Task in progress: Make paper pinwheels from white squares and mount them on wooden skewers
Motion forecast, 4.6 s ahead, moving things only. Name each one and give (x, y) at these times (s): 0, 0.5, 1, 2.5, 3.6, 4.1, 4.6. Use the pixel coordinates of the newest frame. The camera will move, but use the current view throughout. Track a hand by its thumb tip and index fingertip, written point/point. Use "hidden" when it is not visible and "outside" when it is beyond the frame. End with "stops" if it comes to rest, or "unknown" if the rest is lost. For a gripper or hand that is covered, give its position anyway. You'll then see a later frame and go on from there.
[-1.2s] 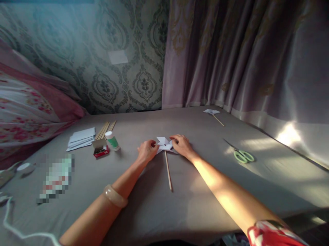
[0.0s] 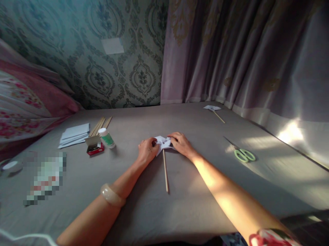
white paper pinwheel on a skewer: (163, 145) (164, 145) (164, 145) (164, 145) (174, 119) (169, 115) (154, 110)
left hand: (157, 144)/(157, 141) (166, 148)/(161, 141) (165, 147)/(160, 141) (164, 148)/(160, 143) (167, 147)/(168, 143) (170, 148)/(172, 148) (159, 140)/(160, 139)
right hand: (172, 139)/(166, 138) (172, 144)/(168, 141) (170, 143)/(167, 142) (164, 161)/(165, 161) (172, 138)/(173, 133) (168, 137)/(169, 130) (171, 99)/(160, 91)

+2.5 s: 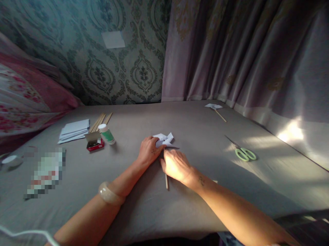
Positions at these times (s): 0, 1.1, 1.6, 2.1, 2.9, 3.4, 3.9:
white paper pinwheel on a skewer: (164, 143) (175, 116) (170, 113) (155, 107) (159, 106) (160, 107) (163, 109)
left hand: (164, 146)/(160, 141) (168, 144)/(168, 141) (170, 145)/(172, 146) (159, 137)/(160, 136) (160, 138)/(162, 137) stops
right hand: (163, 159)/(165, 159) (173, 136)/(174, 131) (168, 135)/(170, 128) (173, 95)/(162, 87) (183, 115)/(172, 110) (187, 133)/(177, 135) (178, 139)/(169, 139)

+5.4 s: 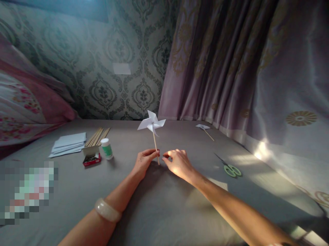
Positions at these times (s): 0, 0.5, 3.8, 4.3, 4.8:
white paper pinwheel on a skewer: (153, 126) (147, 128) (188, 126) stops
left hand: (160, 152)/(161, 152) (160, 150)/(158, 150) (159, 158)/(159, 158) stops
right hand: (163, 159)/(163, 158) (157, 160)/(158, 159) (194, 137)/(194, 137) stops

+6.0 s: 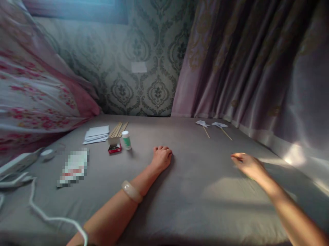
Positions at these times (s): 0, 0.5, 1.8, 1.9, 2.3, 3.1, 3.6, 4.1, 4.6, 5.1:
white paper square: (98, 131) (98, 131) (98, 131) (98, 131) (99, 131) (103, 132) (105, 117) (108, 95) (162, 123) (177, 143)
left hand: (171, 154)/(172, 156) (171, 156)/(171, 158) (93, 132)/(95, 133) (96, 134)/(97, 134) unknown

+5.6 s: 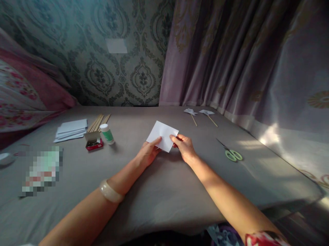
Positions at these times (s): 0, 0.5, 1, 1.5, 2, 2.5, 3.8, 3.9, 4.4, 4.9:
white paper square: (163, 136) (159, 130) (151, 127) (149, 124) (140, 121) (145, 124) (146, 123) (146, 123) (146, 122) (148, 125)
green-handled scissors: (231, 153) (231, 153) (229, 152) (203, 129) (164, 142) (162, 152) stops
left hand: (163, 138)/(161, 136) (162, 138)/(158, 138) (157, 134)/(151, 136) (154, 133)/(150, 136) (148, 129)/(142, 134) (152, 133)/(149, 135) (152, 133)/(149, 136) stops
right hand: (171, 136)/(172, 140) (177, 133)/(175, 137) (230, 152)/(240, 154) (203, 138)/(204, 138) (161, 140)/(161, 153) (155, 154)/(163, 162) (156, 153)/(164, 160) stops

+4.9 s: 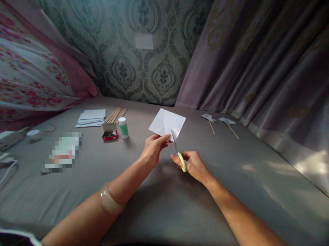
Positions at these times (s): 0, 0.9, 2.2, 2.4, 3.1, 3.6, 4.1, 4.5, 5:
white paper square: (167, 124) (166, 125) (179, 138) (181, 141) (181, 136) (181, 133) (172, 124) (165, 119) (168, 123)
green-handled scissors: (179, 154) (179, 154) (204, 137) (203, 137) (203, 139) (204, 139) (197, 141) (181, 154) (180, 157)
left hand: (172, 135)/(168, 138) (172, 136)/(167, 139) (175, 142)/(174, 143) (176, 143)/(175, 144) (175, 138)/(174, 139) (183, 146)/(178, 147) (174, 137)/(169, 140) (169, 133)/(164, 135) (173, 135)/(167, 138)
right hand: (170, 158)/(179, 166) (170, 158)/(180, 167) (194, 138)/(194, 143) (194, 140)/(197, 145) (192, 140)/(194, 145) (192, 140)/(194, 145) (188, 141)/(188, 150) (174, 156)/(176, 166) (173, 157)/(176, 169)

